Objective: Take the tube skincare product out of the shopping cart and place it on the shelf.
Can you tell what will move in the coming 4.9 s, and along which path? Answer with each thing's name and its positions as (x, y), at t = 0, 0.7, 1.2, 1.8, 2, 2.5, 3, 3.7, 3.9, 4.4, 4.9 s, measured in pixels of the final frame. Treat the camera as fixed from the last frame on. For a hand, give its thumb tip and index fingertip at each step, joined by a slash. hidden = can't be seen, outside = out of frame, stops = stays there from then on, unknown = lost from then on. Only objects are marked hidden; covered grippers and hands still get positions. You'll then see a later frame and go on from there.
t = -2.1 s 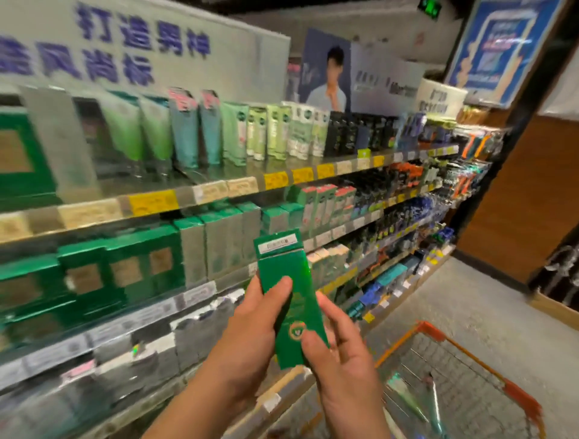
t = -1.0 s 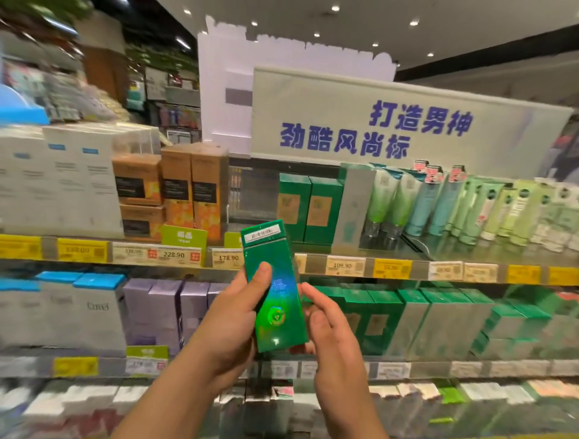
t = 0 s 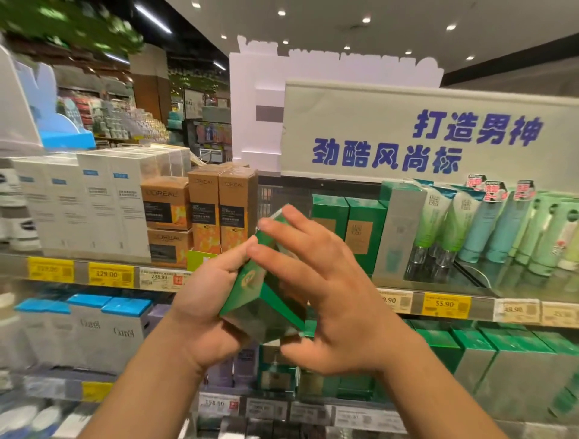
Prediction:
green skincare box: (264, 290) (275, 184) (282, 185) (286, 215) (290, 220) (293, 229) (292, 229) (289, 229) (289, 229) (289, 229) hidden
left hand: (268, 231)/(305, 239) (289, 212)/(278, 187) (264, 178)/(254, 126) (273, 195)/(272, 158) (279, 203)/(280, 166) (283, 219)/(282, 183) (287, 223)/(280, 184) (278, 238)/(279, 210) (286, 257)/(290, 227) outside unknown
right hand: (279, 331)/(256, 246) (253, 163)/(269, 121) (266, 161)/(261, 129) (277, 199)/(275, 168) (281, 205)/(279, 175) (282, 216)/(277, 186) (280, 213)/(277, 186) (313, 214)/(310, 207) (339, 245)/(339, 232) outside unknown

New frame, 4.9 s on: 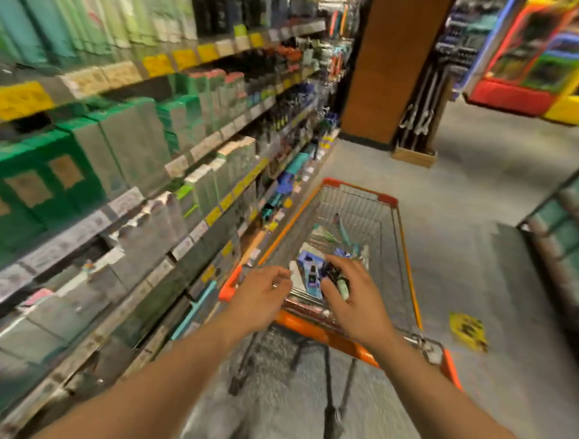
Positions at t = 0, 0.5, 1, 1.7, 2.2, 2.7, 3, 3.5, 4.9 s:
orange-trimmed shopping cart: (337, 258) (341, 260) (342, 244) (349, 216) (356, 206) (356, 203) (355, 203) (355, 210) (355, 210)
left hand: (290, 281)/(291, 279) (324, 313)/(321, 287) (338, 280)/(325, 261) (343, 228)/(335, 216) (352, 209)/(342, 198) (354, 204)/(343, 195) (354, 201)/(346, 197) (360, 177)/(358, 181) (352, 193)/(352, 197)
right hand: (322, 278)/(322, 259) (355, 315)/(374, 308) (362, 287)/(372, 278) (365, 235)/(372, 235) (371, 217)/(378, 218) (372, 210)/(380, 212) (375, 202)/(379, 216) (375, 193)/(375, 201) (366, 199)/(359, 208)

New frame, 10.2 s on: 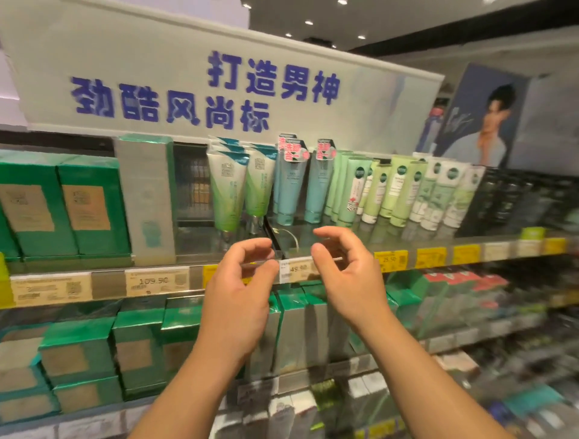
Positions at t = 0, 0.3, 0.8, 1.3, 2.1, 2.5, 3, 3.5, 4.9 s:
left hand: (272, 260)/(273, 244) (346, 296)/(350, 282) outside outside outside outside outside outside outside
right hand: (315, 244)/(313, 235) (389, 296)/(389, 286) outside outside outside outside outside outside outside

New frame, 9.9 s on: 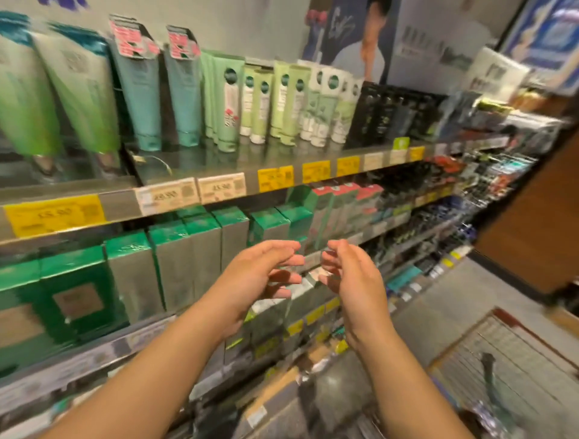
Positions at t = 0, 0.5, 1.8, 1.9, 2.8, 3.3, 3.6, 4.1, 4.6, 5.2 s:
teal tube with pink sticker: (491, 380) (491, 380) (491, 380) (491, 380) (491, 380) (491, 375) (491, 376) (519, 387) (558, 364) (554, 319)
left hand: (288, 249)/(298, 249) (460, 324)/(466, 328) (555, 379)/(558, 388) (553, 382)/(554, 390) (481, 382)/(486, 389) (468, 399)/(467, 405) (471, 401)/(469, 405) (500, 394)/(500, 398) (552, 370)/(538, 353) (574, 341)/(561, 321)
right hand: (338, 242)/(324, 247) (521, 365)/(504, 361) outside outside (512, 405)/(510, 407) (484, 394)/(495, 397) (491, 396)/(495, 401) (507, 399)/(501, 401) (551, 389)/(548, 385) (553, 360)/(560, 348)

